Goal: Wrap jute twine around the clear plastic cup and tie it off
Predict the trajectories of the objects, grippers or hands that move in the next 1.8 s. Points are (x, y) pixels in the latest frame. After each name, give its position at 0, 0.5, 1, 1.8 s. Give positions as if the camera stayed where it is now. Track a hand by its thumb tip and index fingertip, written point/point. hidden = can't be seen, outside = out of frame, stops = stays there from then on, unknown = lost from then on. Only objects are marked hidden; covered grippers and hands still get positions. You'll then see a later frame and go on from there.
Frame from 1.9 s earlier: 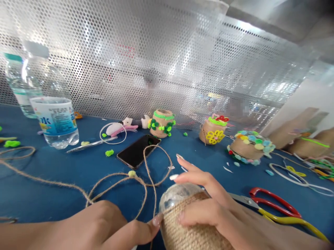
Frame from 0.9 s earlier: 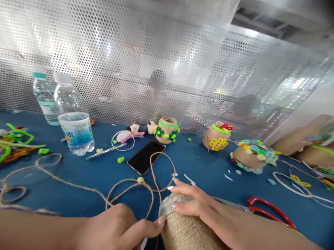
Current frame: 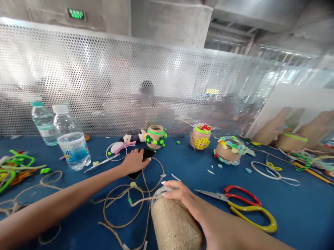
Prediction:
twine-wrapped clear jar: (175, 222) (178, 229) outside outside
loose jute twine: (112, 200) (112, 200) (112, 200) (69, 237)
left hand: (150, 159)/(143, 151) (148, 160)/(144, 147) (141, 217)/(149, 195) outside
right hand: outside/(162, 198) outside/(168, 197) outside/(166, 211) unknown

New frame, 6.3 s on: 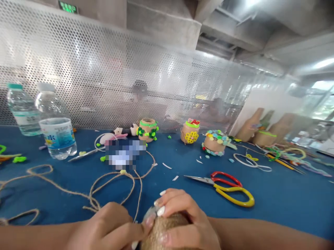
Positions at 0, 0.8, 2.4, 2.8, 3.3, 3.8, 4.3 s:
twine-wrapped clear jar: (166, 233) outside (133, 188) (132, 190) (128, 193) (129, 181) (134, 181)
loose jute twine: hidden (36, 218) (17, 217) (17, 214) outside outside outside
right hand: outside/(164, 246) (185, 191)/(174, 202) (134, 173)/(134, 163) (131, 179)/(129, 166) (135, 177)/(130, 165) (141, 156)/(132, 160) (149, 152)/(144, 166)

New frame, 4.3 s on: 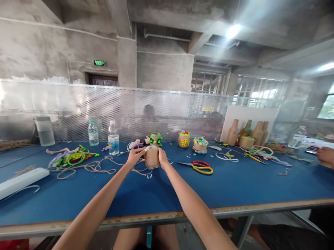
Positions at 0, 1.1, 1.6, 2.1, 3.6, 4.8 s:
right hand: (157, 146)/(155, 152) (156, 145)/(150, 150) (152, 148)/(151, 151) (151, 151)/(149, 151) (149, 153)/(152, 149) (150, 152)/(153, 149)

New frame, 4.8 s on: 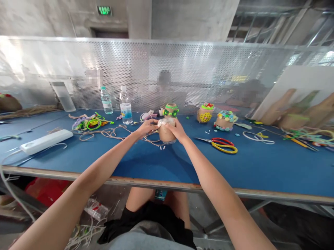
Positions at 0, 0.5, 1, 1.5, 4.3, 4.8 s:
loose jute twine: (125, 132) (126, 132) (130, 132) (139, 128) stops
left hand: (162, 127)/(160, 124) (161, 128)/(159, 125) (161, 127)/(158, 124) (163, 120)/(163, 123) (204, 227)/(210, 235) (165, 217)/(169, 209)

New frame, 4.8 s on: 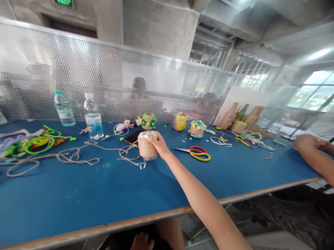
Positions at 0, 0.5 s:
left hand: (149, 249)/(154, 235) (162, 234)/(172, 218)

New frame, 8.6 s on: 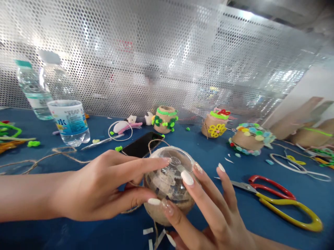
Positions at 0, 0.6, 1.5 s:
twine-wrapped clear jar: (171, 185) (173, 184) (165, 176)
loose jute twine: (128, 210) (127, 211) (135, 186)
left hand: (154, 193)/(170, 162) (153, 186)/(173, 165) (152, 192)/(163, 164)
right hand: (173, 221)/(156, 205) (170, 219)/(169, 210) (172, 211)/(160, 202)

